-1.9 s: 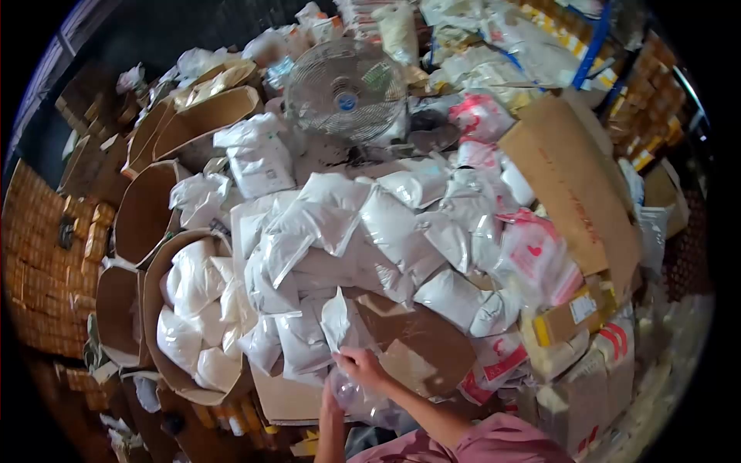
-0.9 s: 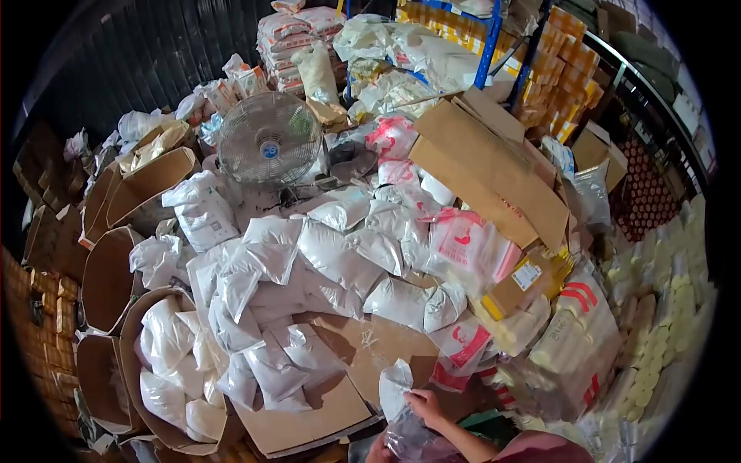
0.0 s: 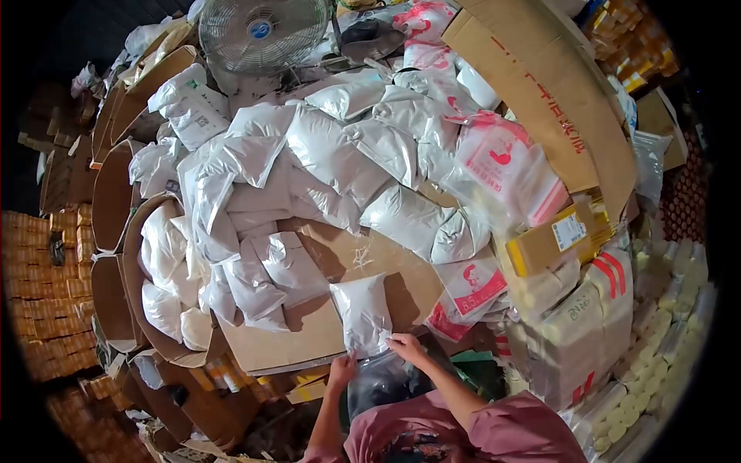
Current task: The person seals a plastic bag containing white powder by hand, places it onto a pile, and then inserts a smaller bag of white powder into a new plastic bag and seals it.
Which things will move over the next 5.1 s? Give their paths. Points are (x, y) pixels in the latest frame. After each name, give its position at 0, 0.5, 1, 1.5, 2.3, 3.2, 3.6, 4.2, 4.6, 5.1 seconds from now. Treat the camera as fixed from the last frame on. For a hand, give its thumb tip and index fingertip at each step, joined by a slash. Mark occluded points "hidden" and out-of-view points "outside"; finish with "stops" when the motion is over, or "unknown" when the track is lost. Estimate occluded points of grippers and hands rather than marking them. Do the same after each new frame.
white powder bag: (362, 313) (365, 321) (365, 321) (360, 317) (356, 320) (350, 325) (350, 327) (357, 337) (361, 339) (367, 339)
clear zip-top plastic bag: (380, 380) (379, 380) (382, 360) (369, 358) (367, 360) (358, 348) (359, 353) (364, 365) (361, 365) (374, 363)
left hand: (355, 352)/(353, 366) (358, 375)/(359, 374) (365, 370)/(362, 369) (349, 355)/(348, 359) (348, 359)/(349, 363) (345, 339)/(342, 348) (346, 337)/(342, 337) (343, 342)/(347, 356) (347, 350)/(347, 354) (350, 342)/(345, 335)
right hand: (387, 340)/(391, 343) (401, 367)/(402, 365) (404, 342)/(404, 340) (384, 332)/(387, 335) (377, 334)/(381, 332) (370, 320)/(375, 322) (368, 321)/(375, 320) (378, 343)/(380, 349) (375, 341)/(373, 342) (381, 327)/(376, 322)

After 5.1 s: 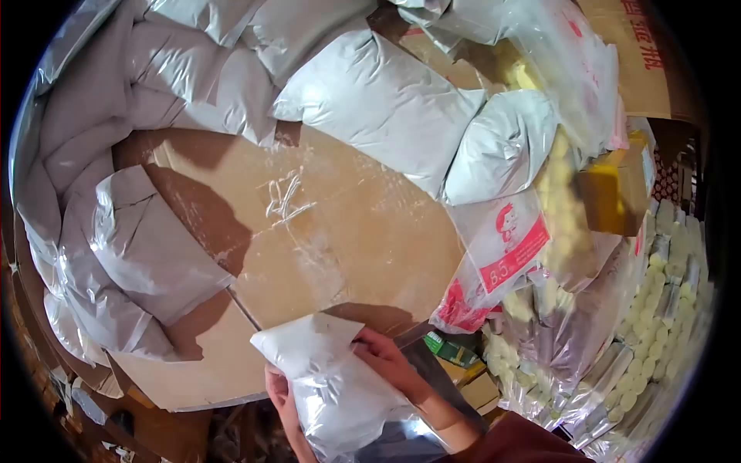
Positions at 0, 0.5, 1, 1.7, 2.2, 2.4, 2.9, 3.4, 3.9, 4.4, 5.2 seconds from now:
white powder bag: (328, 382) outside (324, 446) (343, 417) (358, 400) (364, 443) (369, 437) (367, 429) (371, 417) (376, 401) outside
clear zip-top plastic bag: (353, 419) (334, 441) (319, 435) (349, 424) (361, 404) (367, 448) (371, 441) (369, 433) (373, 420) (377, 404) outside
left hand: (295, 375)/(282, 359) outside outside outside/(324, 456) (324, 457)/(321, 448) outside outside outside outside (345, 461)/(339, 446) outside
right hand: (352, 351)/(338, 339) (427, 449)/(394, 449) (419, 453)/(414, 459) (403, 442)/(412, 432) (411, 409)/(411, 400) (420, 435)/(418, 422) (393, 459)/(368, 462) (407, 440)/(417, 417) (425, 385)/(428, 380) (443, 388)/(449, 378) outside

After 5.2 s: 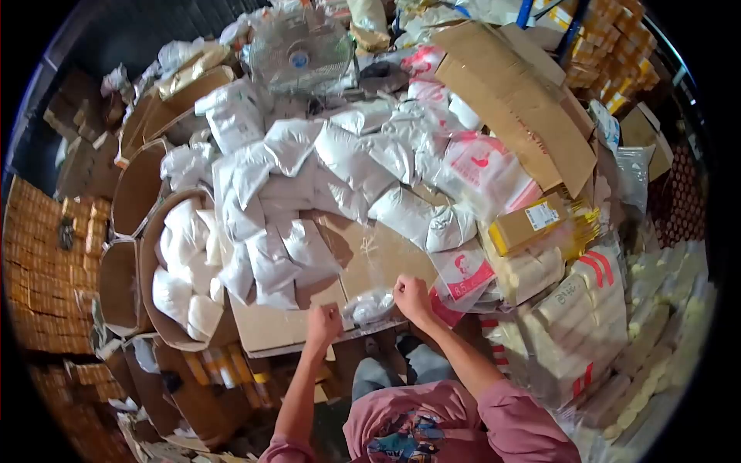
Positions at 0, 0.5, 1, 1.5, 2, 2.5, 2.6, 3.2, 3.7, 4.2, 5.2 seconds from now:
white powder bag: (370, 307) (365, 287) (371, 299) (366, 299) (367, 300) (373, 299) (376, 298) (378, 296) (370, 298) (370, 303) (369, 329)
clear zip-top plastic bag: (370, 307) (367, 293) (372, 304) (368, 302) (368, 303) (373, 301) (376, 299) (379, 299) (371, 300) (371, 307) (369, 329)
left hand: (335, 313)/(338, 321) (352, 328)/(352, 328) (371, 343)/(366, 341) (392, 337)/(388, 334) (400, 330)/(400, 328) (384, 328)/(382, 327) (379, 331)/(378, 330) (355, 339)/(356, 339) (351, 332)/(351, 329) (357, 345)/(357, 344) (338, 333)/(343, 328)
right hand: (399, 284)/(400, 287) (395, 314)/(397, 314) (401, 329)/(404, 321) (397, 326)/(399, 328) (402, 325)/(404, 326) (402, 323)/(404, 324) (403, 323)/(406, 325) (404, 325)/(408, 328) (390, 307)/(397, 298) (368, 302)/(389, 294) (334, 330)/(331, 319)

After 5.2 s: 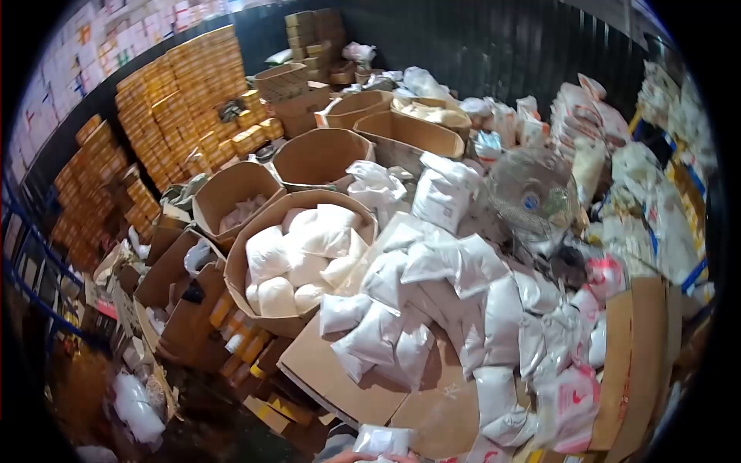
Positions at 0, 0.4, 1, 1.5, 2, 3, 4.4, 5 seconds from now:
white powder bag: (383, 441) (279, 254) (269, 253) stops
clear zip-top plastic bag: (383, 441) (279, 256) (269, 253) stops
clear zip-top plastic bag: hidden hidden hidden hidden hidden (587, 428) (320, 396) (303, 368)
left hand: (378, 438)/(382, 434) (250, 265)/(261, 256) (312, 376)/(316, 380) (370, 330)/(374, 332) (393, 361)/(393, 356) (482, 277)/(482, 272) (376, 383)/(374, 384) (356, 386)/(361, 385)
right hand: (389, 442)/(389, 428) (335, 318)/(328, 314) outside outside (572, 425)/(568, 437) (585, 413)/(585, 417) (376, 399)/(377, 393) (352, 392)/(370, 381)

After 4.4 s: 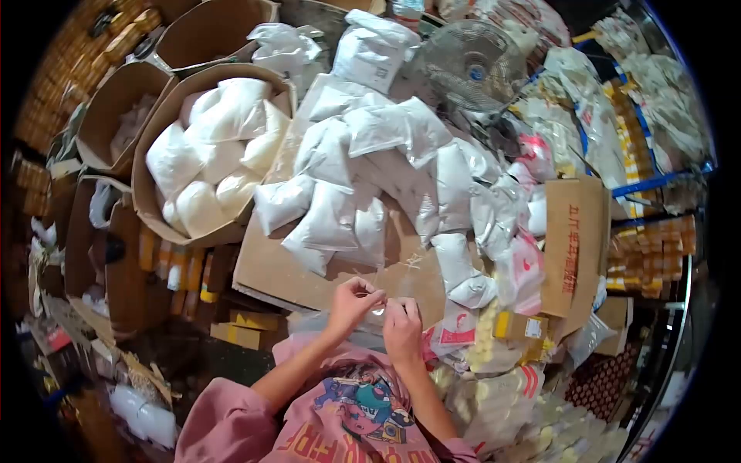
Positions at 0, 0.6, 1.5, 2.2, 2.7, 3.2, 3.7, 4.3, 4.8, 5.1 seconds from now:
clear zip-top plastic bag: (330, 328) (307, 311) (290, 326) (291, 312) (293, 327) (311, 329) (300, 326) (335, 350) (337, 336) (353, 324)
left hand: (381, 292)/(378, 292) (378, 310)/(379, 304) (359, 327)/(357, 323) (350, 332)/(346, 327) (339, 325)/(340, 332) (361, 337)/(353, 337) (366, 341)/(358, 338) (366, 348)/(363, 345) (327, 317)/(318, 313) (334, 306)/(325, 306)
right hand: (392, 311)/(390, 303) (377, 318)/(390, 298) (366, 336)/(367, 326) (355, 337)/(359, 324) (358, 328)/(360, 324) (365, 329)/(361, 327) (364, 332)/(361, 335) (364, 335)/(361, 348) (385, 333)/(391, 335) (395, 312)/(402, 310)

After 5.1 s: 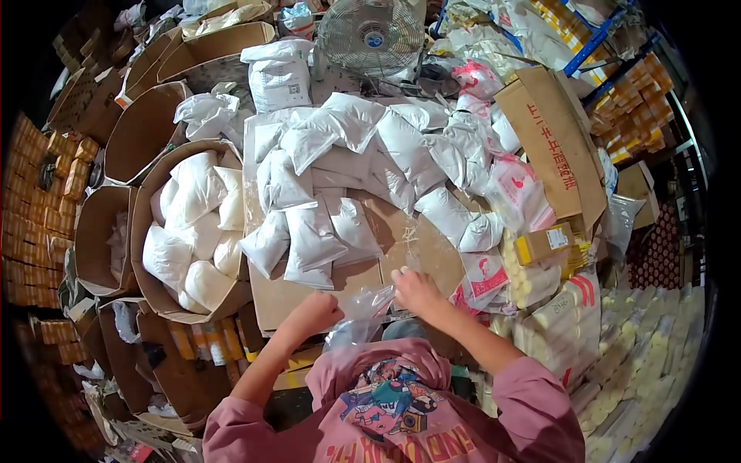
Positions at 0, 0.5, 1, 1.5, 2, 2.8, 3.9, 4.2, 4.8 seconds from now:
clear zip-top plastic bag: (360, 318) (343, 328) (364, 324) (340, 348) (368, 320) (331, 228) (380, 292) (430, 324) (402, 332)
white powder bag: (310, 137) (310, 137) (310, 137) (310, 137) (310, 137) (310, 137) (386, 264) (422, 268) (395, 291)
left hand: (335, 309)/(328, 313) (340, 305)/(324, 285) (322, 349)/(325, 330) (354, 292)/(359, 290) (333, 274)/(334, 281) (298, 191)/(298, 193) (362, 238)/(364, 243) (402, 271)/(398, 284) (384, 323)/(383, 327)
right hand: (394, 290)/(401, 285) (368, 304)/(370, 306) (408, 290)/(398, 301) (389, 294)/(385, 305) (395, 274)/(394, 278) (343, 194)/(344, 191) (416, 234)/(420, 241) (454, 266)/(454, 271) (418, 321)/(420, 323)

